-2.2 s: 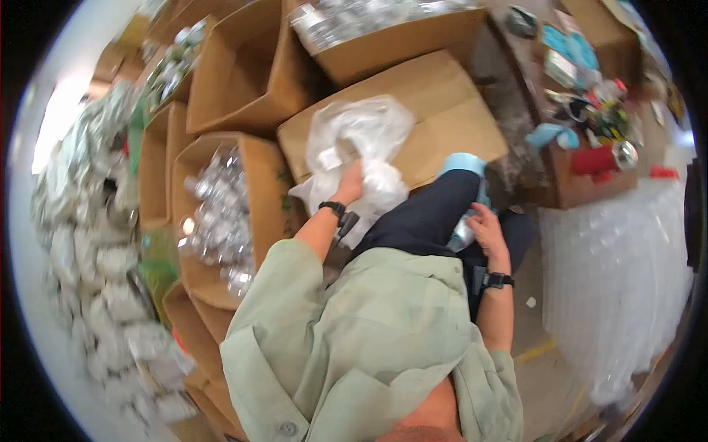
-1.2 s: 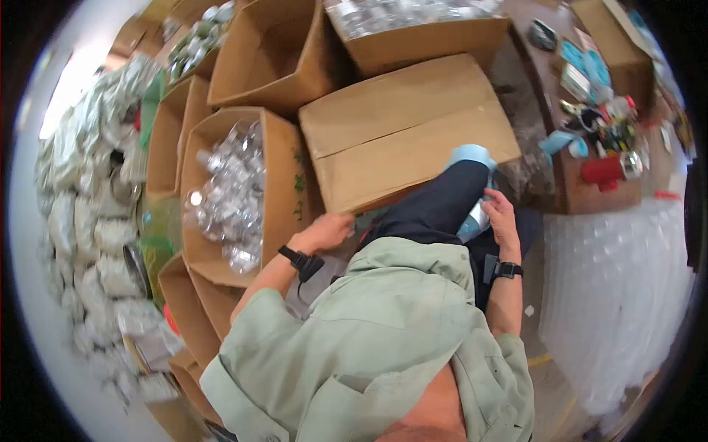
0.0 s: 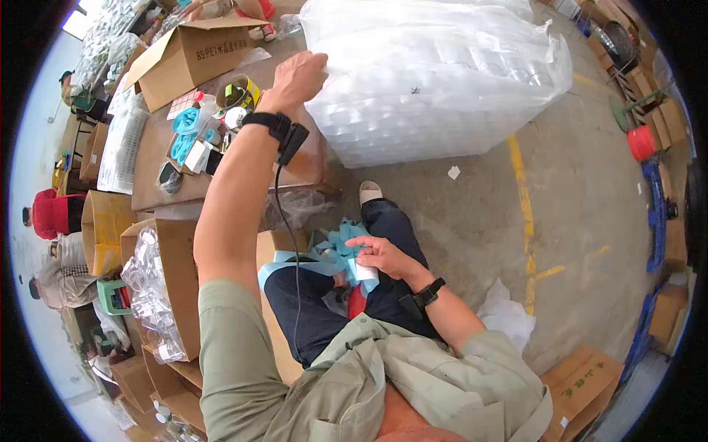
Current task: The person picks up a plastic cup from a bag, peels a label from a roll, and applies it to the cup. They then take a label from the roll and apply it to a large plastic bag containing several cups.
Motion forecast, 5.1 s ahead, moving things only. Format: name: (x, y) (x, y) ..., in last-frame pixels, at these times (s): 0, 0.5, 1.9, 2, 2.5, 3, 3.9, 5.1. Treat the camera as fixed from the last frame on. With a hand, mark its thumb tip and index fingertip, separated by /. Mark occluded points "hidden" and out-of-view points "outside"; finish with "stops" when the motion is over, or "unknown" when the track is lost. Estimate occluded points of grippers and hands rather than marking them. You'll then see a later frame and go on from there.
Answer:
large plastic bag of clear cups: (434, 94) (448, 116) (370, 160) (366, 163) (368, 172) (375, 167) (372, 171) (366, 184)
long blue label backing strip: (341, 256) (360, 276) (345, 299) (340, 299) (327, 313) (316, 303) (313, 305) (314, 314)
white printed label: (365, 271) (429, 217) (412, 270) (410, 274) (378, 298) (298, 284) (278, 289) (275, 306)
left hand: (322, 73)/(322, 64) (340, 151)/(336, 149) (210, 241)/(206, 236) (205, 238)/(201, 234) (211, 252)/(205, 241) (231, 248)/(215, 230) (231, 230)/(220, 230) (215, 209)/(210, 209)
right hand: (357, 262)/(346, 247) (425, 203)/(426, 175) (415, 245)/(419, 239) (403, 256)/(406, 250) (363, 289)/(347, 249) (285, 277)/(268, 241) (265, 285)/(253, 250) (261, 295)/(254, 272)

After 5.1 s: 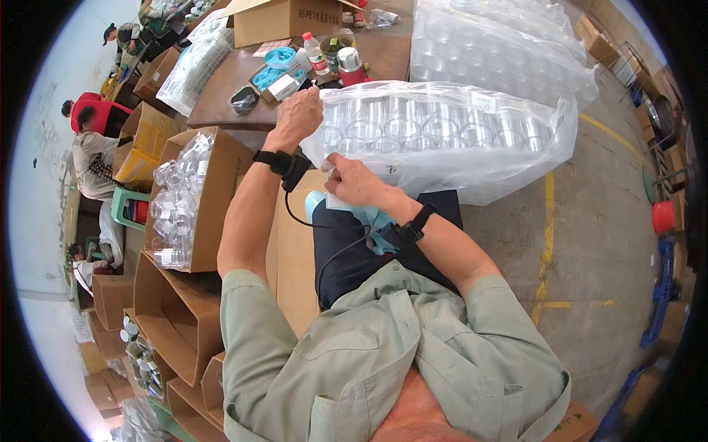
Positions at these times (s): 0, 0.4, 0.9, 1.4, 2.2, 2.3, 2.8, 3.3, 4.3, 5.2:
long blue label backing strip: (371, 221) (375, 229) (384, 204) (378, 197) (390, 194) (392, 194) (372, 228) (369, 218) (369, 216) (378, 222)
white printed label: (336, 202) hidden hidden hidden hidden hidden (354, 214) (348, 198) hidden (377, 212)
left hand: (319, 101)/(312, 101) (314, 83)/(309, 84) (318, 78)/(316, 78) (319, 93)/(312, 91) (320, 101)/(318, 102) (317, 97)/(315, 98) (298, 106)/(296, 95) (324, 104)/(317, 92) (332, 102)/(312, 91) (356, 204)/(356, 180)
right hand: (331, 184)/(330, 165) (334, 196)/(330, 181) (339, 208)/(334, 192) (322, 203)/(313, 159) (337, 197)/(326, 166) (339, 197)/(328, 167) (348, 203)/(337, 170) (343, 184)/(336, 143) (345, 184)/(333, 161) (369, 201)/(352, 170)

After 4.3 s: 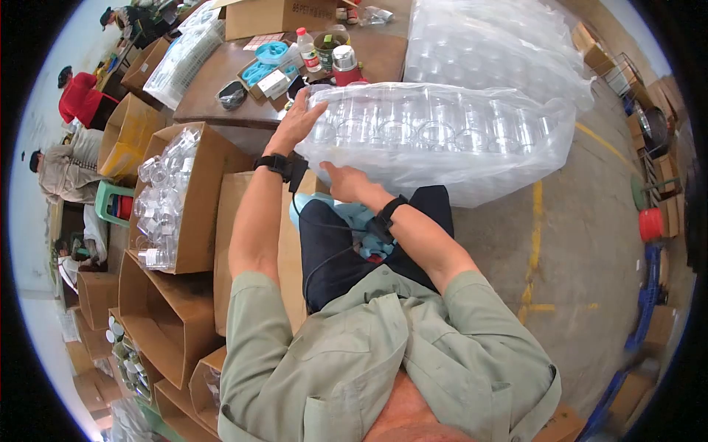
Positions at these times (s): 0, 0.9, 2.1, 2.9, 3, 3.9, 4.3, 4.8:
long blue label backing strip: (360, 221) (370, 230) (368, 225) (377, 219) (379, 214) (378, 194) (374, 213) (378, 212)
white printed label: hidden (369, 219) (350, 214) (283, 81) (287, 82) (303, 99) (310, 106) (310, 106)
left hand: (326, 104)/(305, 91) (349, 211)/(348, 186) (333, 210)/(337, 199) (296, 94)/(290, 80) (310, 96)/(298, 82) (332, 125)/(321, 99) (288, 128)/(270, 110) (297, 202)/(297, 202)
right hand: (336, 188)/(324, 163) (362, 209)/(345, 176) (374, 216)/(359, 187) (403, 210)/(393, 193) (406, 202)/(399, 186) (426, 174)/(416, 166) (432, 205)/(431, 205) (421, 198)/(421, 193)

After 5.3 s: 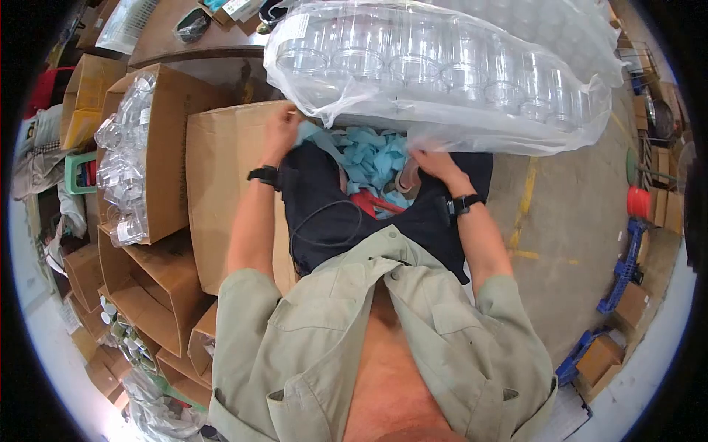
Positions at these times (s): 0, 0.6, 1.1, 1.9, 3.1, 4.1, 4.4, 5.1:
long blue label backing strip: (365, 152) (368, 162) (363, 151) hidden hidden (428, 191) stops
roll of white labels on blue backing: hidden hidden hidden outside outside (229, 6) (388, 122) (469, 182)
left hand: (299, 117)/(297, 110) (348, 148)/(350, 132) (295, 136)/(288, 129) (246, 17)/(243, 11) outside (260, 65)/(255, 37) (380, 169)/(392, 153) (432, 198)/(445, 158)
right hand: (410, 151)/(410, 140) (415, 169)/(409, 156) (376, 181)/(370, 171) (382, 172)/(381, 164) (397, 180)/(397, 171) (364, 187)/(353, 170) (400, 165)/(412, 109) (486, 194)/(460, 151)

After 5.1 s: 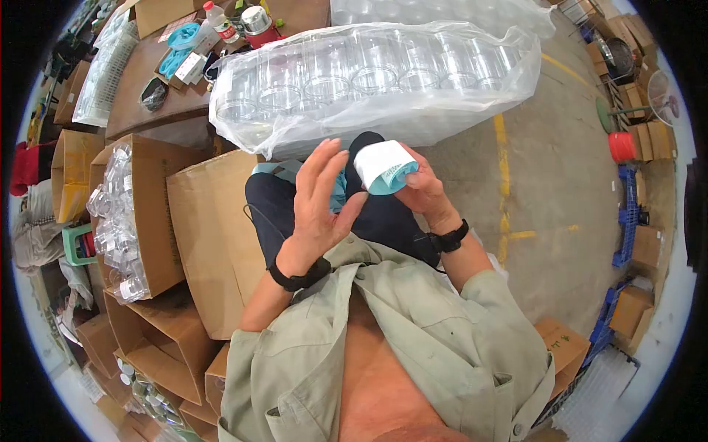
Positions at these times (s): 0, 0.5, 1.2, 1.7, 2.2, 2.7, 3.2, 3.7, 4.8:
roll of white labels on blue backing: (385, 168) (388, 169) (388, 168) (369, 163) (338, 189) (316, 178) (313, 184) (306, 181) (368, 189)
left hand: (359, 193)/(347, 152) (372, 187)/(358, 147) (344, 192)/(333, 162) (321, 189)/(312, 165) (343, 213)/(333, 180) (320, 194)/(311, 164) (311, 190)/(312, 171) (295, 195)/(285, 154) (287, 226)/(280, 176)
right hand: (408, 174)/(377, 145) (412, 169)/(377, 151) (399, 171)/(378, 144) (377, 181)/(373, 151) (344, 202)/(336, 174) (325, 190)/(319, 169) (321, 196)/(318, 184) (332, 197)/(319, 164) (460, 167)/(455, 151)

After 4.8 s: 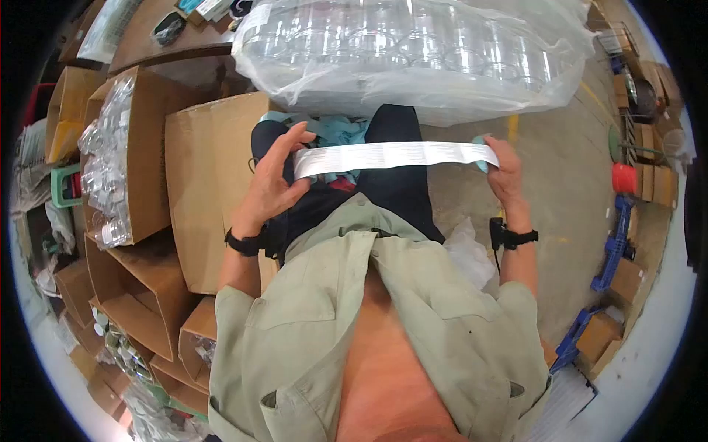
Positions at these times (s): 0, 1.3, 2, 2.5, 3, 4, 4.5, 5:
roll of white labels on blue backing: (396, 155) (376, 174) (426, 163) (411, 172) (382, 166) (361, 181) (363, 169) (366, 166)
left hand: (301, 179)/(306, 123) (354, 160)/(364, 132) (332, 194)/(349, 168) (354, 180)/(364, 167) (328, 186)/(336, 171) (337, 180)/(349, 159) (329, 161)/(335, 138) (346, 162)/(344, 149)
right hand: (485, 155)/(484, 138) (383, 167)/(364, 129) (533, 162)/(527, 140) (463, 164)/(467, 136) (438, 154)/(430, 130) (376, 171)/(362, 144) (365, 166)/(346, 136) (350, 156)/(330, 127)

